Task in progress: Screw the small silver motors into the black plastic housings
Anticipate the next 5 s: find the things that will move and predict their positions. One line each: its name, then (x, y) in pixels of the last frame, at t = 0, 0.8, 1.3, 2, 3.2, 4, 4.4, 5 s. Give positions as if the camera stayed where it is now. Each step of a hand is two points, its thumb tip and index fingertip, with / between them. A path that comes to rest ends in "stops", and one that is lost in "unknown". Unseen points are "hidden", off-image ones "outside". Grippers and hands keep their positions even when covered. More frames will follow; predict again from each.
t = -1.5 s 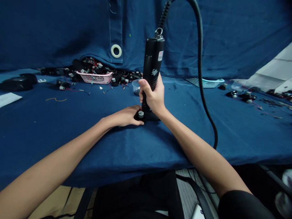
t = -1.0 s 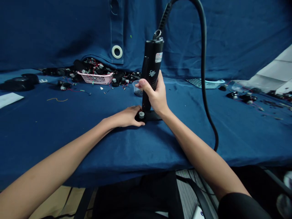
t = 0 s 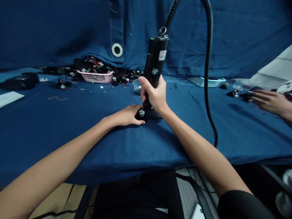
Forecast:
black electric screwdriver: (154, 69) (154, 69) (155, 69) (154, 71) (170, 74) (159, 77) (150, 79) (150, 79)
left hand: (145, 122)/(144, 113) (145, 122)/(143, 113) (146, 123)/(144, 113) (146, 123)/(148, 113) (143, 101)/(144, 105) (139, 95)/(138, 102) (142, 97)/(140, 101) (140, 94)/(139, 95)
right hand: (138, 77)/(141, 78) (140, 77)/(141, 77) (137, 79)/(141, 78) (140, 110)/(144, 111) (145, 87)/(144, 93) (146, 78)/(144, 94) (148, 76)/(151, 99) (146, 79)/(152, 101)

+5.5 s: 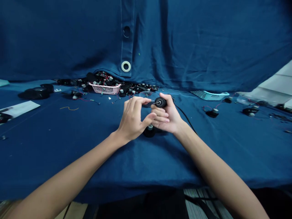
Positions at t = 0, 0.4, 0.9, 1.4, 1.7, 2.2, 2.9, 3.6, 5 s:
black electric screwdriver: (163, 102) (174, 104) (168, 114) (165, 118) stops
long black housing with silver motor: (153, 131) (159, 127) (133, 113) (139, 112) (149, 109) (151, 110) hidden hidden (148, 86)
left hand: (154, 112)/(151, 104) (153, 138)/(151, 123) (124, 124)/(122, 109) (130, 118)/(129, 109) (132, 106)/(132, 103) (143, 115)/(138, 108) (153, 137)/(150, 94) (156, 138)/(166, 100) (134, 126)/(136, 120)
right hand: (161, 93)/(165, 110) (172, 98)/(177, 109) (156, 111)/(162, 119) (150, 120)/(151, 120) (157, 117)/(155, 111) (161, 117)/(161, 121) (189, 162)/(171, 157) (178, 159)/(181, 152) (155, 90)/(155, 87)

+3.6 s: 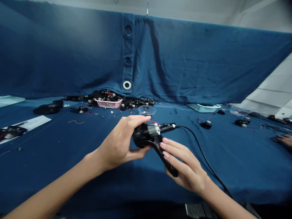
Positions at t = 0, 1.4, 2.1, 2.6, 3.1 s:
long black housing with silver motor: (156, 145) (146, 101) (150, 101) stops
round black motor unit with red wire: (206, 125) (206, 125) (206, 125) (205, 120) (158, 141)
left hand: (148, 145)/(152, 118) (134, 137)/(135, 132) (133, 138)/(134, 134) (133, 138)/(134, 135) (129, 131)/(132, 132)
right hand: (167, 163)/(164, 153) (153, 104)/(153, 101) unknown

